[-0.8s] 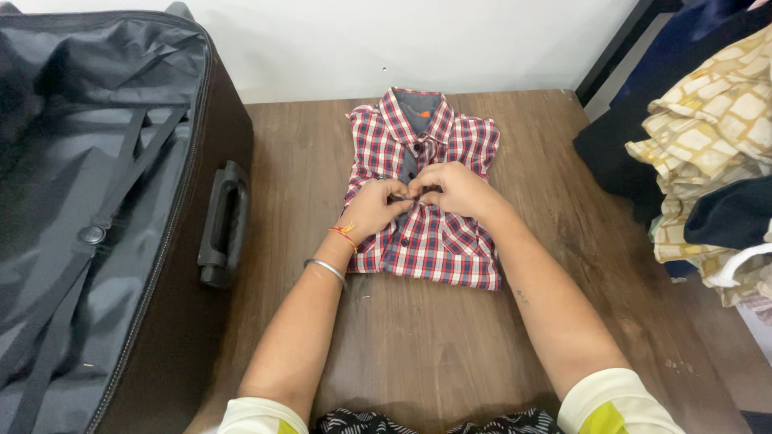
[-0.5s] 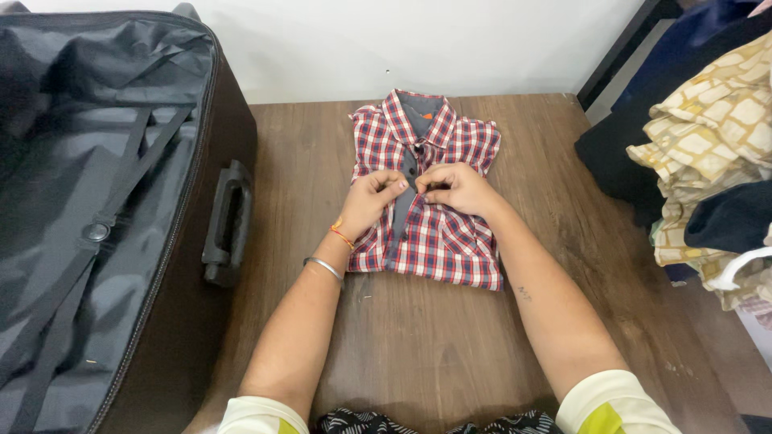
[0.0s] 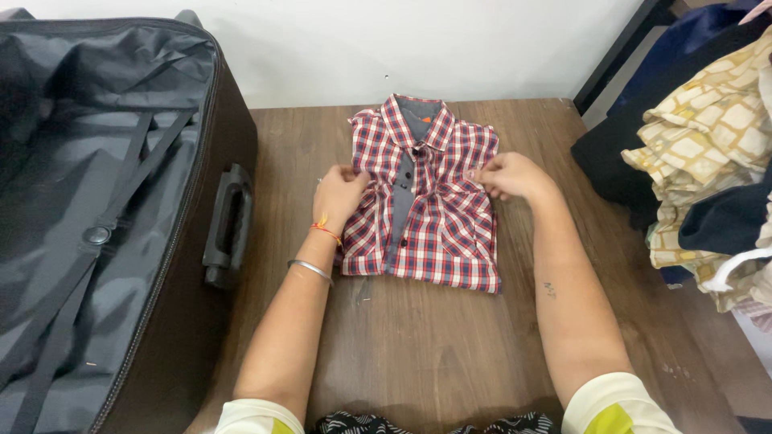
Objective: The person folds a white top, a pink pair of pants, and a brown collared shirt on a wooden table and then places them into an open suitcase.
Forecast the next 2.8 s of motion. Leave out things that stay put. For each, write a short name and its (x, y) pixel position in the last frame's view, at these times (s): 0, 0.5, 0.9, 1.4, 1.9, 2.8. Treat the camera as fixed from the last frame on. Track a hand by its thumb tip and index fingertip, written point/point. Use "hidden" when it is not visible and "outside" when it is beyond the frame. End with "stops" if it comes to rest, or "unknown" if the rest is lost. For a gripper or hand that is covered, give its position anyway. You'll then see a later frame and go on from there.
red plaid collared shirt: (423, 203) (415, 210) (425, 228) (422, 213) (415, 211) (441, 204)
left hand: (364, 172)/(349, 168) (369, 216)/(339, 214) (372, 215)/(365, 219) (353, 166)/(342, 106) (342, 153)/(327, 123) (360, 156)/(365, 141)
right hand: (469, 179)/(481, 179) (463, 223)/(459, 176) (474, 225)/(454, 186) (490, 152)/(510, 78) (484, 149)/(486, 108) (511, 136)/(519, 108)

